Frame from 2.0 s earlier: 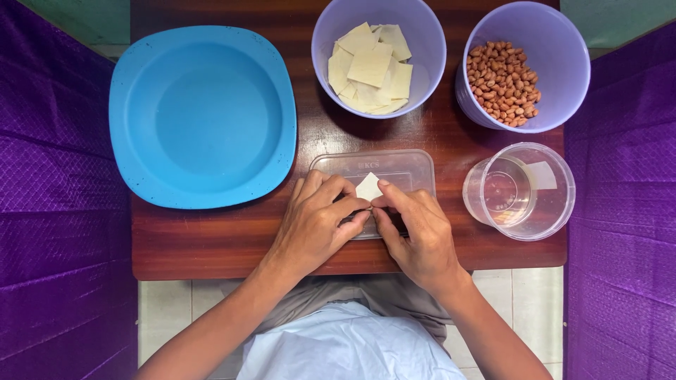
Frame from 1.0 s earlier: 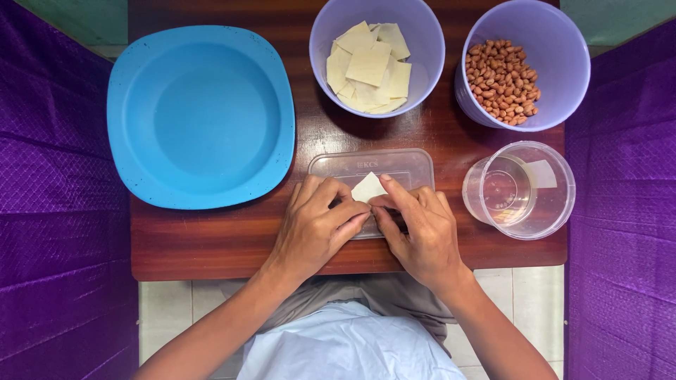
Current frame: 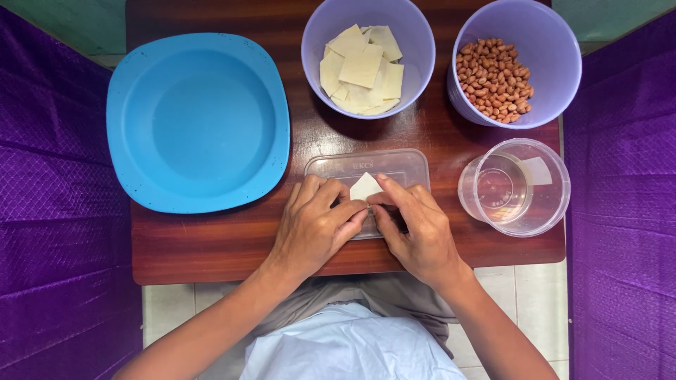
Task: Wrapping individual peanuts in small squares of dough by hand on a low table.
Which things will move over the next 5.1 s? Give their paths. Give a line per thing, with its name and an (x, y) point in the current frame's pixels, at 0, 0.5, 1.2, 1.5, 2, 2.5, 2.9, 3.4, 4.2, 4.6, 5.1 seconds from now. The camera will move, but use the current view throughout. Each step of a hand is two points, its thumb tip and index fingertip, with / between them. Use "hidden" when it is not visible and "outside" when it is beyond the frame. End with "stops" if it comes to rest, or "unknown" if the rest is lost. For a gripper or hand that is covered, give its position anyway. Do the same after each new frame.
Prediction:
left hand: (363, 210)/(360, 211) (365, 206)/(357, 207) (364, 205)/(358, 204) (364, 204)/(356, 204) (365, 202)/(355, 203) (365, 203)/(357, 200) (365, 202)/(358, 196) (366, 200)/(359, 194) (364, 198)/(358, 195) (360, 196)/(357, 189) (366, 206)/(380, 199)
right hand: (376, 207)/(377, 173) (375, 209)/(369, 180) (375, 204)/(367, 172) (374, 204)/(366, 172) (374, 201)/(367, 172) (376, 201)/(364, 169) (378, 200)/(363, 167) (381, 198)/(366, 166) (377, 197)/(366, 164) (377, 192)/(365, 160) (372, 196)/(385, 161)

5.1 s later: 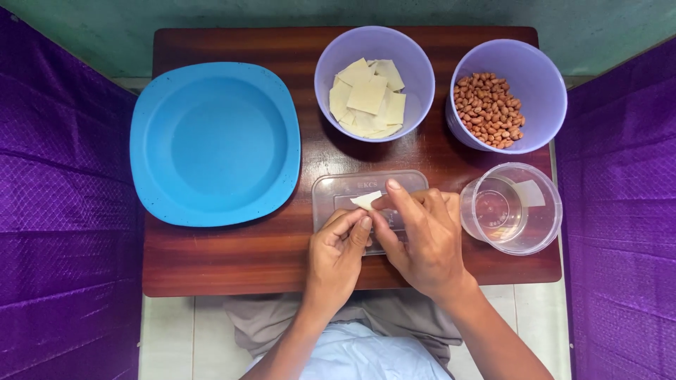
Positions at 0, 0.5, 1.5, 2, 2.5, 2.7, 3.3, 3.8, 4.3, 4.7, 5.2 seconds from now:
small pale dough square: (365, 201) (355, 204) (365, 207) (386, 213) (436, 215) (435, 215) (439, 215) (442, 219) (444, 225) (447, 231) (440, 231)
left hand: (369, 219)/(381, 213) (359, 210)/(371, 222) (378, 209)/(373, 214) (391, 213)/(388, 216) (441, 211)/(438, 223) (433, 216)/(434, 219) (436, 217)/(437, 225) (439, 221)/(440, 227) (444, 231)/(443, 231) (447, 241)/(442, 234) (446, 245)/(437, 235)
right hand: (375, 209)/(388, 176) (369, 220)/(382, 189) (374, 216)/(402, 166) (456, 216)/(472, 188) (518, 214)/(495, 217) (537, 214)/(506, 205) (482, 242)/(481, 220) (478, 245)/(467, 232) (520, 215)/(522, 220) (474, 249)/(467, 224) (458, 255)/(451, 236)

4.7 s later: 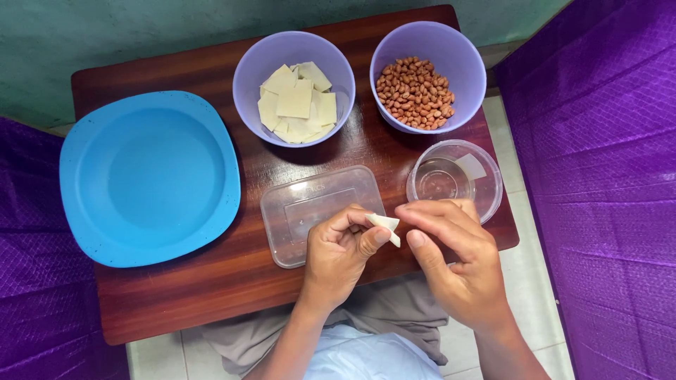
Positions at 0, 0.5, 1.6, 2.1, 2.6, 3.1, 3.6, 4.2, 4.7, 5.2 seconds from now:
small pale dough square: (386, 226) (375, 228) (369, 257) (363, 257) (356, 234) (345, 237) (336, 230) (345, 242) (297, 237) (318, 236)
left hand: (386, 236)/(382, 230) (384, 241)/(376, 233) (373, 284)/(363, 240) (366, 262)/(364, 249) (361, 239)/(354, 228) (347, 240)/(338, 232) (337, 247)/(329, 238) (345, 261)/(346, 253) (306, 243)/(305, 236) (334, 242)/(327, 233)
right hand: (410, 240)/(398, 217) (394, 249)/(383, 232) (377, 263)/(370, 253) (369, 262)/(371, 249) (366, 255)/(357, 230) (373, 235)/(380, 231) (346, 244)/(368, 194) (334, 185)/(360, 155) (340, 216)/(338, 211) (334, 198)/(345, 164)

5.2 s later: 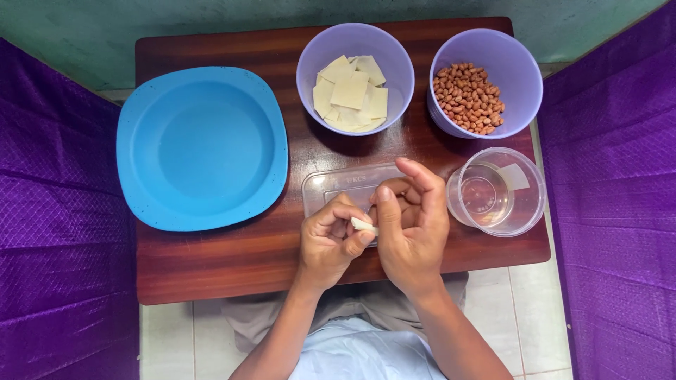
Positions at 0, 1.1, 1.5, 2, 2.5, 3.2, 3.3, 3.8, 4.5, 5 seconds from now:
small pale dough square: (363, 225) (385, 221) (372, 213) (356, 203) (268, 164) (254, 153) (255, 155) (253, 159) (247, 169) (253, 162)
left hand: (380, 232)/(372, 223) (391, 235)/(379, 228) (391, 243)/(383, 235) (365, 212)/(364, 206) (267, 174)/(265, 172) (234, 172)/(235, 178) (233, 173)/(234, 180) (235, 171)/(232, 186) (215, 172)/(225, 163) (231, 181)/(236, 153)
right hand: (389, 188)/(404, 156) (389, 172)/(398, 134) (390, 165)/(396, 137) (369, 226)/(380, 169) (357, 216)/(360, 164) (256, 164)/(233, 125) (250, 159)/(220, 122) (253, 156)/(206, 117) (253, 152)/(207, 118) (254, 152)/(211, 116)

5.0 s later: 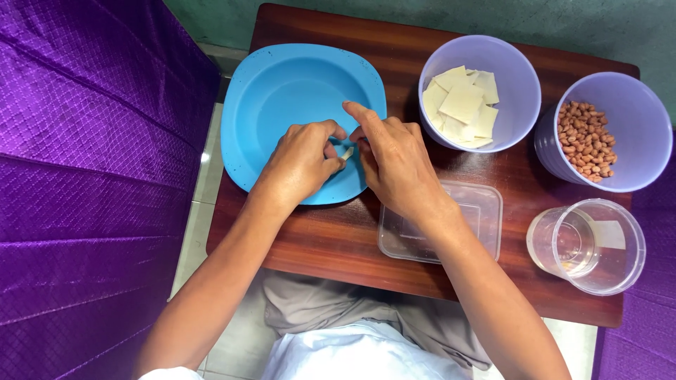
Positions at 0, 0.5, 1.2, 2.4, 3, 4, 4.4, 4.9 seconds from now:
left hand: (330, 167)/(341, 142) (334, 170)/(341, 139) (332, 163)/(341, 129) (329, 156)/(339, 131) (439, 217)/(441, 194) (448, 206)/(438, 212) (471, 176)/(466, 182) (447, 135)/(462, 95)
right hand: (366, 146)/(346, 103) (365, 147)/(348, 104) (365, 146)/(352, 104) (375, 155)/(365, 117) (489, 217)/(495, 222) (481, 231)/(486, 217) (494, 202)/(520, 242) (524, 163)/(514, 144)

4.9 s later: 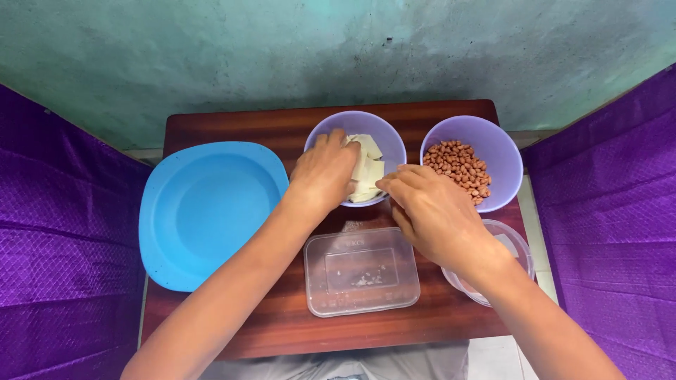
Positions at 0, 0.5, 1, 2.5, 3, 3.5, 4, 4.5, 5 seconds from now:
small pale dough square: hidden hidden hidden (364, 164) (365, 173) (360, 183) (357, 174) (347, 175) (354, 240)
small pale dough square: hidden hidden hidden (364, 158) (367, 170) (366, 173) (367, 161) (357, 168) (345, 176)
left hand: (347, 189)/(349, 152) (346, 151)/(344, 156) (347, 153)/(348, 154) (352, 168)/(352, 134) (351, 173)/(362, 162) (358, 168)/(361, 163) (351, 165)/(355, 159) (340, 166)/(342, 157) (348, 234)/(349, 209)
right hand: (399, 206)/(387, 192) (396, 202)/(387, 192) (407, 191)/(394, 178) (377, 165)/(377, 162) (388, 161)/(375, 147) (380, 165)/(375, 151) (382, 155)/(381, 143) (395, 148)/(386, 122) (407, 224)/(397, 256)

